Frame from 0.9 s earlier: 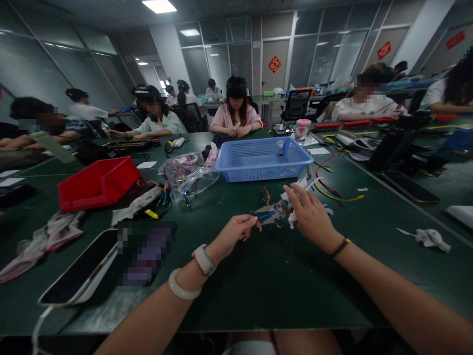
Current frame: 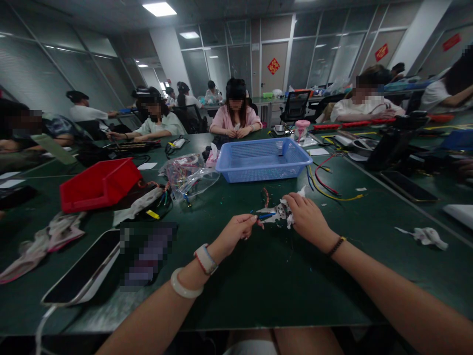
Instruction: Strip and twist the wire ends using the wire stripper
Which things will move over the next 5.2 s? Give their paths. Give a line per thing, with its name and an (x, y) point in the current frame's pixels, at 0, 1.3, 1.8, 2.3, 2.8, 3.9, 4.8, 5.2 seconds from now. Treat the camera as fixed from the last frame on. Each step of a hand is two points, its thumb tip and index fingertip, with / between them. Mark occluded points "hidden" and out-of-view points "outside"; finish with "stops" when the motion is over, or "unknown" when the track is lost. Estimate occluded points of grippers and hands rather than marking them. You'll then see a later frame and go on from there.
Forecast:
left hand: (258, 217)/(262, 226) (258, 216)/(261, 226) (259, 217)/(263, 228) (264, 227)/(272, 230) (266, 228)/(271, 234) (273, 235)/(270, 235) (275, 241)/(269, 239) (274, 242)/(271, 242)
right hand: (295, 212)/(284, 199) (293, 210)/(289, 209) (297, 206)/(287, 197) (300, 204)/(290, 196) (300, 208)/(285, 191) (294, 212)/(284, 197) (292, 216)/(284, 211) (293, 217)/(285, 213)

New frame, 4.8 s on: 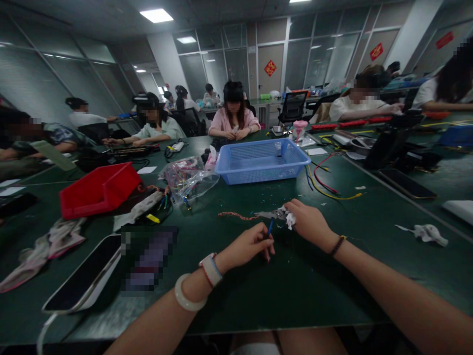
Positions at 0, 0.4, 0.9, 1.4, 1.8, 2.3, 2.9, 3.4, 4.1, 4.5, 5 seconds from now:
blue wire with bare copper strands: (268, 221) (272, 217) (266, 211) (269, 212) (266, 213) (266, 212) (256, 208) (260, 211) (264, 201) (262, 211) (260, 204)
wire stripper wrapped in white tissue: (285, 214) (291, 214) (292, 208) (299, 149) (292, 152) (297, 190) (285, 203) (282, 205) (289, 212) (287, 230) (280, 227)
left hand: (276, 242)/(269, 240) (274, 243)/(272, 243) (272, 236)/(269, 237) (270, 238)/(272, 236) (264, 226)/(270, 230) (267, 229)/(273, 233) (262, 225)/(262, 223) (265, 227)/(262, 227) (262, 222)/(267, 216) (257, 221)/(263, 218) (256, 218)/(263, 215)
right hand: (293, 217)/(285, 211) (293, 217)/(285, 214) (299, 211)/(289, 204) (306, 153)/(301, 149) (300, 151)/(294, 147) (302, 195)/(293, 182) (297, 206)/(287, 195) (292, 206)/(286, 202) (282, 225)/(293, 227) (286, 244)/(287, 248) (284, 248)/(279, 247)

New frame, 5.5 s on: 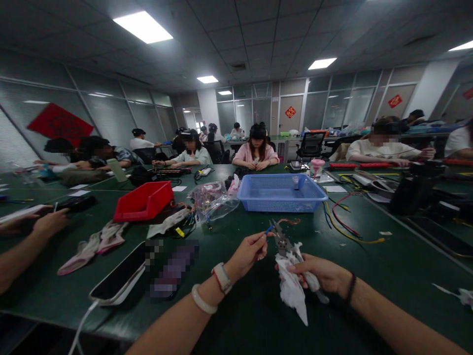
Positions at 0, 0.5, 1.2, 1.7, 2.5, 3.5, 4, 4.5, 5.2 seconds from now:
blue wire with bare copper strands: (274, 226) (276, 229) (275, 229) (272, 230) (274, 230) (273, 229) (279, 238) (279, 241) (279, 244)
wire stripper wrapped in white tissue: (290, 256) (292, 258) (290, 256) (291, 257) (291, 259) (323, 219) (300, 233) (295, 238) (294, 239)
left hand: (268, 236)/(274, 236) (270, 239)/(276, 238) (269, 236)/(273, 235) (266, 236)/(270, 235) (265, 237)/(269, 235) (264, 233)/(269, 236) (274, 242)/(277, 250) (273, 245)/(274, 250) (276, 248)/(278, 253)
right hand: (288, 270)/(285, 268) (289, 277)/(284, 275) (291, 269)/(280, 271) (294, 269)/(282, 272) (296, 271)/(287, 274) (313, 226)/(308, 223) (307, 244)/(296, 220) (306, 247)/(293, 222) (307, 248)/(295, 228)

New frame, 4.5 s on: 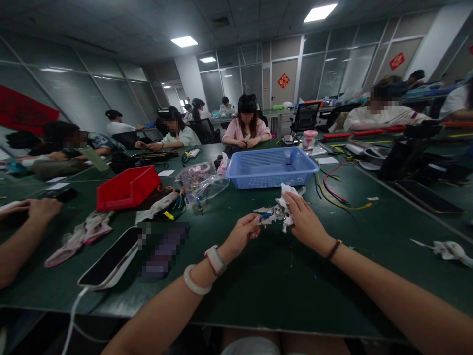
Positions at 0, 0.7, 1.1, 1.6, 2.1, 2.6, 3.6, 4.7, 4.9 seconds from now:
left hand: (261, 219)/(263, 224) (263, 222)/(266, 226) (264, 221)/(267, 226) (264, 223)/(267, 227) (264, 221)/(267, 227) (265, 222)/(268, 228) (265, 222)/(269, 227) (271, 228)/(274, 231) (272, 232)/(274, 231)
right hand: (295, 219)/(282, 195) (296, 219)/(284, 201) (295, 217)/(285, 204) (295, 216)/(285, 203) (293, 215)/(285, 203) (293, 219)/(286, 208) (293, 218)/(289, 214) (298, 209)/(288, 201) (300, 209)/(286, 198)

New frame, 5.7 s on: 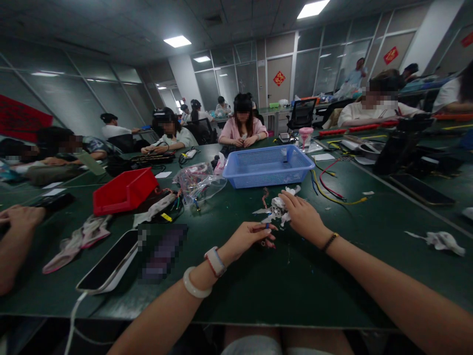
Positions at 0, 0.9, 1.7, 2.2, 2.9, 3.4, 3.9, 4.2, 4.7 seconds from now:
blue wire with bare copper strands: (267, 218) (266, 218) (267, 219) (272, 215) (271, 213) (270, 216) (270, 218) (267, 213) (258, 203)
wire stripper wrapped in white tissue: (281, 206) (278, 211) (280, 213) (295, 203) (302, 173) (300, 152) (291, 146) (304, 147) (286, 190)
left hand: (273, 233)/(276, 230) (275, 235)/(277, 231) (274, 235)/(278, 231) (272, 232)/(275, 231) (271, 233)/(276, 232) (269, 233)/(275, 233) (269, 233)/(274, 234) (263, 229)/(265, 213) (255, 213)/(265, 213)
right hand: (293, 213)/(280, 196) (287, 214)/(278, 202) (287, 210)/(284, 211) (303, 202)/(293, 197) (307, 172)/(302, 170) (305, 150)/(303, 150) (292, 149)/(283, 151) (298, 147)/(294, 142) (277, 199)/(277, 205)

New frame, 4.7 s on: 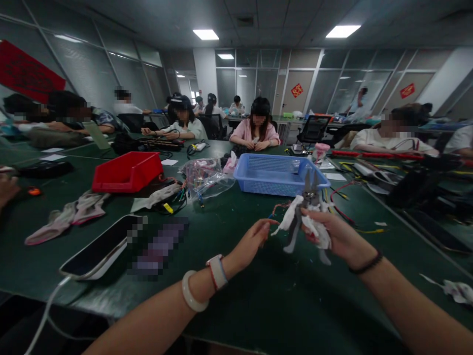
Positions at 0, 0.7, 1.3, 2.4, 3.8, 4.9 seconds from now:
wire stripper wrapped in white tissue: (308, 207) (291, 231) (282, 221) stops
left hand: (270, 224)/(277, 226) (285, 247)/(286, 235) (275, 232)/(276, 221) (273, 233)/(274, 240) (284, 242)/(285, 234) (287, 244)/(280, 227)
right hand: (297, 215)/(295, 221) (284, 229)/(279, 232) (285, 232)/(278, 222) (289, 229)/(287, 234) (283, 236)/(280, 226) (284, 231)/(279, 229)

